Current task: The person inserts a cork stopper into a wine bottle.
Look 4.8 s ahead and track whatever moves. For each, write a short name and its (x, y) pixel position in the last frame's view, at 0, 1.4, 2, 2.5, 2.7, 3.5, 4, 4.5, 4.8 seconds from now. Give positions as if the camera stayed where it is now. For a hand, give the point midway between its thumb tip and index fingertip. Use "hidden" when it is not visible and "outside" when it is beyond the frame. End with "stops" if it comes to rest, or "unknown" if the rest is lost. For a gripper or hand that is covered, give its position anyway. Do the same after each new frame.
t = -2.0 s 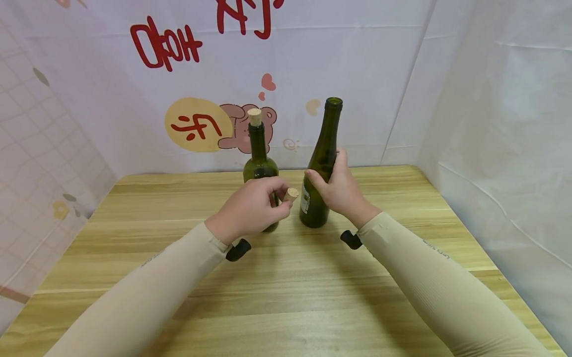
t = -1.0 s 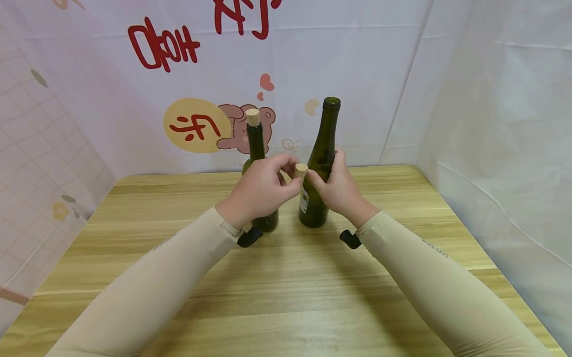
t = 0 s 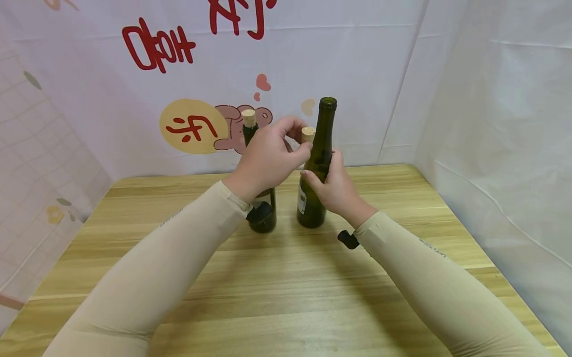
light tan cork stopper: (307, 135) (320, 84) (327, 83) (329, 88) stops
left hand: (311, 140) (325, 89) (332, 89) stops

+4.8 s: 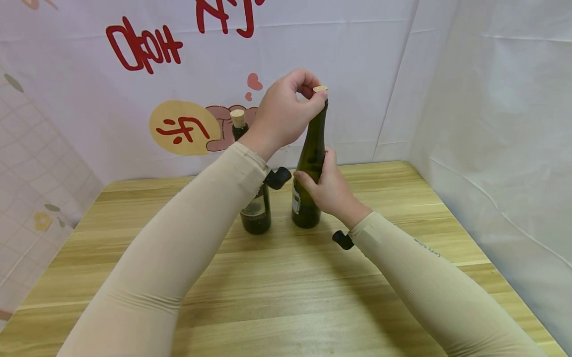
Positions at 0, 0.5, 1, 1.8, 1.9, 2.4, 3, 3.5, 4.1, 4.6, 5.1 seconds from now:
left hand: (324, 92) (323, 94) (324, 94) (324, 95) (324, 95) (324, 96) (325, 96) (323, 103) (315, 116) (307, 144) (297, 172)

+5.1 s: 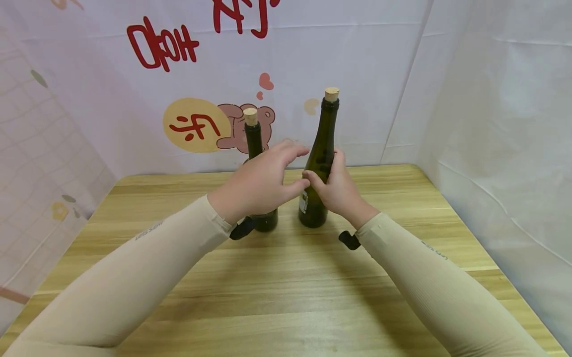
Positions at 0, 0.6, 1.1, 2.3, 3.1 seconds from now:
left hand: (310, 167) (288, 216) (251, 232) (234, 211) (232, 213)

